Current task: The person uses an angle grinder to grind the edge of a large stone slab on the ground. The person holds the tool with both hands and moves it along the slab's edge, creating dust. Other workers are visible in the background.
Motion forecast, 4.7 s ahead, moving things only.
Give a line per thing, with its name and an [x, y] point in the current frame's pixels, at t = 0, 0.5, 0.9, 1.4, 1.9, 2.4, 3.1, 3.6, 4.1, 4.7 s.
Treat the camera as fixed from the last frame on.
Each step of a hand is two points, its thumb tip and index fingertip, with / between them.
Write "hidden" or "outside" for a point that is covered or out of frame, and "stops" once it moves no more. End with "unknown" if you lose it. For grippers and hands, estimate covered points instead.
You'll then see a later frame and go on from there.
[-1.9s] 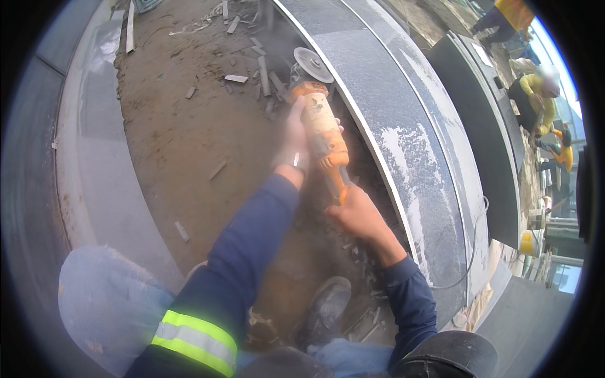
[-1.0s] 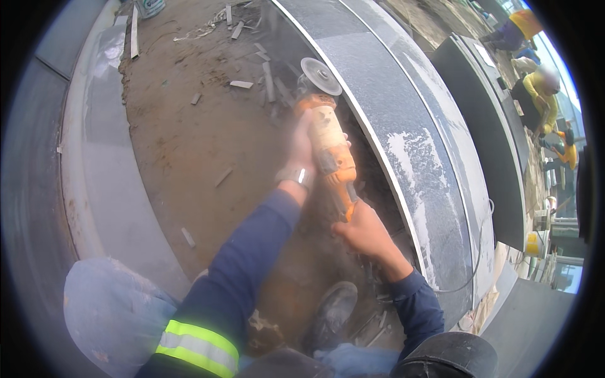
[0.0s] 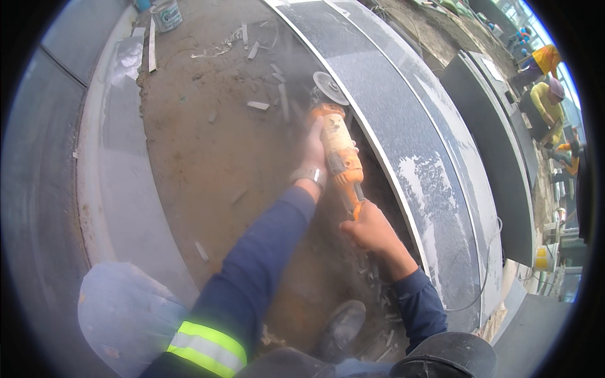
orange angle grinder: [339, 149] [338, 147] [343, 158] [345, 165] [344, 162] [342, 155] [342, 148] [345, 160] [347, 165] [346, 157]
left hand: [315, 116]/[339, 126] [313, 114]/[337, 126] [316, 124]/[341, 134] [318, 133]/[345, 145] [317, 128]/[344, 139] [315, 120]/[340, 132] [316, 114]/[340, 127] [317, 127]/[341, 138] [319, 131]/[344, 142] [319, 122]/[342, 133]
right hand: [344, 225]/[352, 214] [343, 222]/[351, 209] [350, 231]/[355, 217] [350, 244]/[360, 231] [350, 239]/[359, 227] [347, 230]/[355, 218] [346, 224]/[354, 213] [349, 239]/[358, 226] [351, 243]/[359, 230] [350, 233]/[358, 221]

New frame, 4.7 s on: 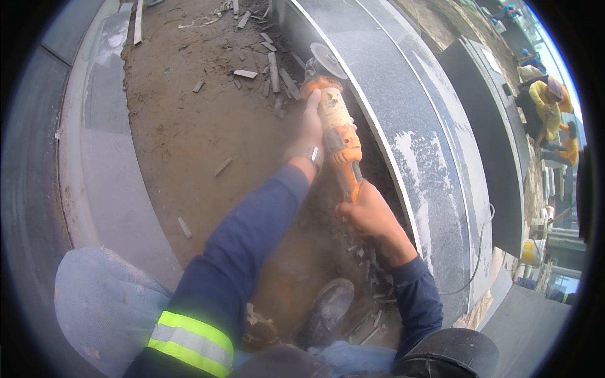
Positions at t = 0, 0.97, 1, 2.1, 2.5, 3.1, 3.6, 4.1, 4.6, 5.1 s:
orange angle grinder: [337, 128] [338, 134] [338, 134] [338, 125] [339, 130] [337, 129] [322, 114] [263, 139] [253, 143] [459, 103]
left hand: [310, 90]/[333, 103] [310, 98]/[335, 112] [310, 99]/[335, 112] [314, 88]/[338, 102] [312, 92]/[336, 106] [310, 92]/[334, 106] [293, 82]/[321, 94] [231, 115]/[260, 118] [228, 115]/[260, 116] [410, 50]/[448, 97]
right hand: [341, 207]/[348, 195] [343, 214]/[348, 204] [343, 215]/[348, 204] [343, 204]/[347, 195] [341, 211]/[348, 199] [342, 209]/[347, 197] [336, 192]/[345, 180] [298, 217]/[309, 197] [266, 229]/[277, 225] [409, 279]/[422, 262]

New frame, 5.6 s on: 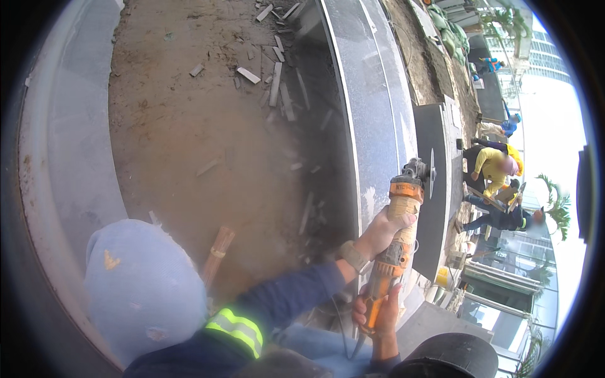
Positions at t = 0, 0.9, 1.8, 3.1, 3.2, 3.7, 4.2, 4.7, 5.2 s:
orange angle grinder: [399, 232] [419, 238] [401, 246] [401, 227] [400, 222] [383, 187] [385, 196] [404, 203] [412, 234]
long thin stone strip: hidden [337, 82] [318, 55] [265, 85] [258, 85] [213, 90] [222, 83] [219, 86] [219, 86]
left hand: [415, 216]/[414, 212] [336, 78]/[337, 88] [317, 49]/[323, 60] [280, 111]/[272, 107] [276, 109]/[263, 104] [218, 106]/[211, 99] [233, 107]/[225, 102] [341, 153]/[355, 178] [420, 190]/[424, 206]
right hand: [398, 284]/[364, 292] [363, 306]/[368, 299] [362, 312]/[362, 304] [368, 298]/[367, 289] [369, 295]/[367, 285] [357, 274]/[355, 262] [361, 278]/[358, 268] [360, 279]/[360, 270] [378, 307]/[377, 310]

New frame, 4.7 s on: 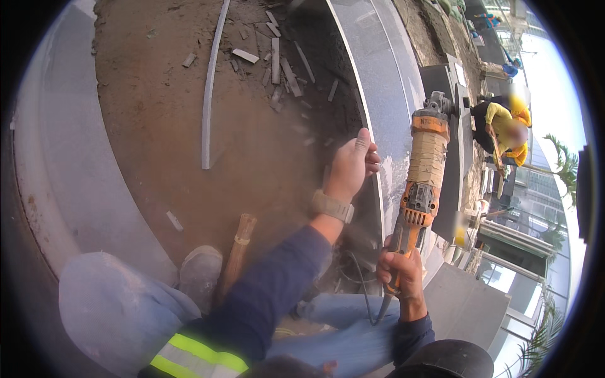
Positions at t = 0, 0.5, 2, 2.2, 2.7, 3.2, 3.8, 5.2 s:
orange angle grinder: [425, 172] [435, 203] [338, 194] [330, 201] [323, 188] [326, 191] [330, 206] [293, 197]
left hand: [355, 124]/[371, 147] [439, 157]/[443, 172] [315, 168]/[326, 159] [302, 174]/[322, 167] [302, 159]/[307, 144] [313, 165]/[315, 151] [317, 177]/[321, 157] [272, 169]/[285, 155]
right hand: [388, 254]/[386, 243] [406, 279]/[404, 281] [372, 234]/[353, 226] [360, 238]/[340, 240] [360, 232]/[353, 236] [359, 219]/[334, 228] [356, 230]/[329, 250] [326, 229]/[301, 248]

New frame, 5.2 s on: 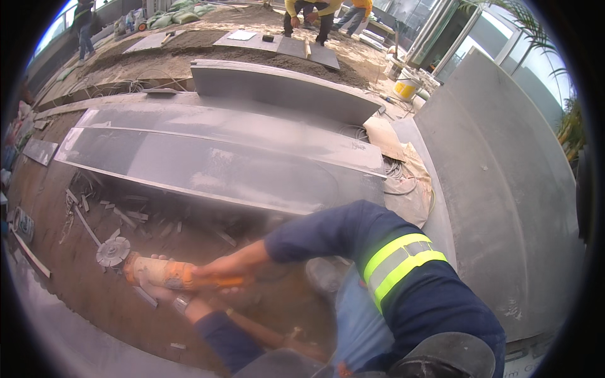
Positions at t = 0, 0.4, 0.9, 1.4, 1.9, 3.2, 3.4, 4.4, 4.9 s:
orange angle grinder: [163, 272] [173, 265] [167, 273] [164, 266] [165, 272] [167, 277] [170, 275] [164, 279] [164, 278]
left hand: [140, 272]/[148, 257] [151, 265]/[156, 251] [147, 271]/[150, 254] [140, 275]/[146, 255] stops

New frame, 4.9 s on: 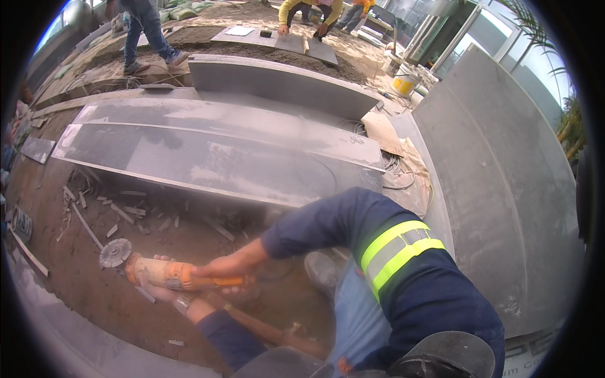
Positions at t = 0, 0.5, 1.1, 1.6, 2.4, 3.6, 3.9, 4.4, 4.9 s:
orange angle grinder: [163, 273] [171, 268] [174, 269] [169, 274] [172, 260] [254, 169] [251, 163] [252, 162] [261, 160]
left hand: [138, 271]/[152, 256] [147, 270]/[154, 254] [147, 271]/[155, 256] [141, 275]/[151, 259] [151, 260]/[161, 244] [256, 277]/[242, 267] [254, 271]/[241, 263] [308, 300]/[305, 265] [326, 304]/[322, 279]
right hand: [191, 267]/[215, 292] [200, 268]/[217, 288] [201, 264]/[224, 288] [197, 265]/[216, 289] [229, 288]/[242, 282] [281, 208]/[287, 210] [281, 204]/[285, 206] [283, 205]/[290, 206] [290, 201]/[296, 202]

